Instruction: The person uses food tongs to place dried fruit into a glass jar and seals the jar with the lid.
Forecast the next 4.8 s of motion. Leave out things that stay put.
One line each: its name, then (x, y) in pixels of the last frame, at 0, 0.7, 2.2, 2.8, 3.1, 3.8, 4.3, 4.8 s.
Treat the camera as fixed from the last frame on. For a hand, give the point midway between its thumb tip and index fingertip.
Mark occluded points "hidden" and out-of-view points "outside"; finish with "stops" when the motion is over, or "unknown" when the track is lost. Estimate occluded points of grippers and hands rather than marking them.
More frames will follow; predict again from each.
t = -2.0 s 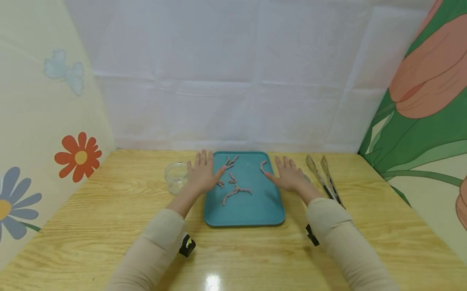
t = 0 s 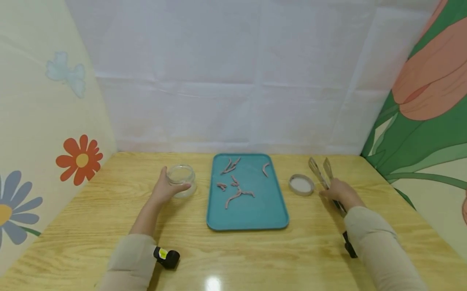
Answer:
metal food tongs: (327, 182) (324, 181) (314, 165) (289, 164) (276, 168) (252, 187) (251, 195) (251, 195)
right hand: (319, 193) (322, 193) (329, 180) (311, 180) (302, 185) (287, 202) (283, 209) (284, 210)

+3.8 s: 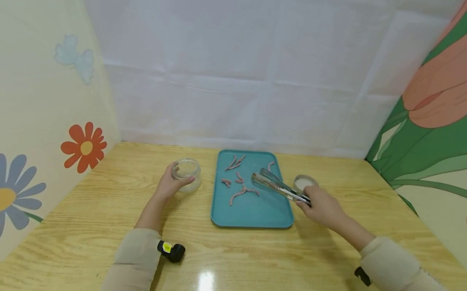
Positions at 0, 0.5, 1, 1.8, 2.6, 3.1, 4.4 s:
metal food tongs: (281, 188) (278, 196) (278, 197) (279, 196) (273, 177) (256, 167) (215, 167)
pink dried fruit strip: (252, 191) (252, 191) (252, 190) (251, 187) (246, 167) (227, 155) (189, 159)
right hand: (292, 203) (289, 209) (289, 210) (290, 210) (282, 193) (266, 182) (226, 182)

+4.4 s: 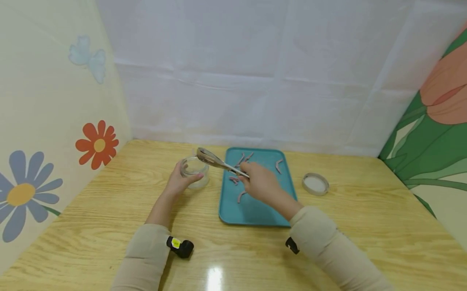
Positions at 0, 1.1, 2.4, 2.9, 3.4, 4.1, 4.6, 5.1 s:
metal food tongs: (223, 165) (219, 167) (237, 162) (246, 164) (252, 171) (252, 180) (252, 183) (253, 184)
right hand: (233, 179) (228, 181) (246, 175) (256, 175) (260, 184) (261, 192) (261, 195) (262, 197)

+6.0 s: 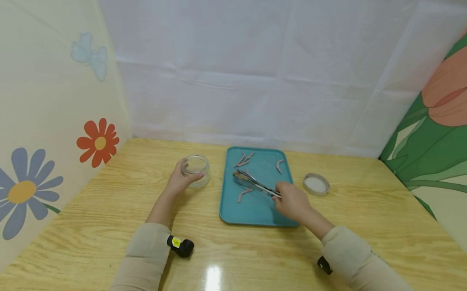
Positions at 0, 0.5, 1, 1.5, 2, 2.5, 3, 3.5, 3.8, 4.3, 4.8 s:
metal food tongs: (257, 184) (258, 179) (257, 165) (248, 155) (231, 152) (219, 159) (216, 164) (216, 163) (216, 162) (225, 157) (242, 155)
short folded pink dried fruit piece: (239, 175) (239, 169) (238, 154) (228, 143) (210, 140) (199, 147) (197, 154) hidden hidden hidden hidden
right hand: (267, 199) (268, 194) (265, 181) (256, 170) (239, 167) (228, 174) (225, 179) (224, 177) (225, 176) (232, 171) (249, 169)

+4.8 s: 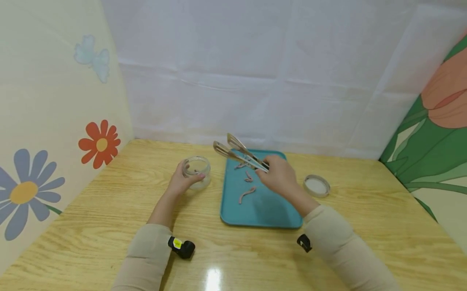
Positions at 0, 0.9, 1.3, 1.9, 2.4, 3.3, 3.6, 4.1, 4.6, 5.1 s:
metal food tongs: (243, 156) (267, 172) (267, 177) (267, 180) (267, 181) (270, 177) (270, 170) (262, 157) (244, 153) (225, 159)
V-shaped pink dried fruit piece: (249, 178) (249, 178) (249, 178) (249, 178) (249, 175) (250, 167) (248, 159) (237, 144) (218, 138) (200, 155)
right hand: (250, 170) (276, 186) (276, 187) (275, 188) (276, 194) (277, 190) (277, 184) (268, 171) (251, 169) (232, 174)

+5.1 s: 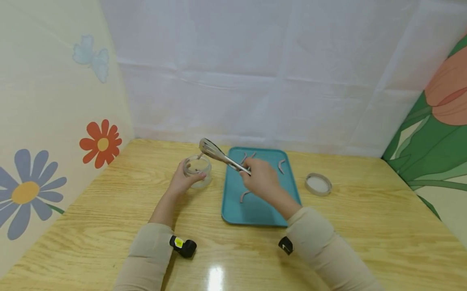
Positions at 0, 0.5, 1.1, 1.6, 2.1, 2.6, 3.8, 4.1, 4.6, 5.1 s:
metal food tongs: (225, 158) (222, 163) (222, 165) (223, 163) (234, 157) (250, 152) (262, 165) (262, 165) (260, 168) (259, 170)
right hand: (233, 173) (230, 177) (228, 180) (230, 178) (240, 171) (255, 168) (271, 178) (270, 178) (267, 178) (265, 181)

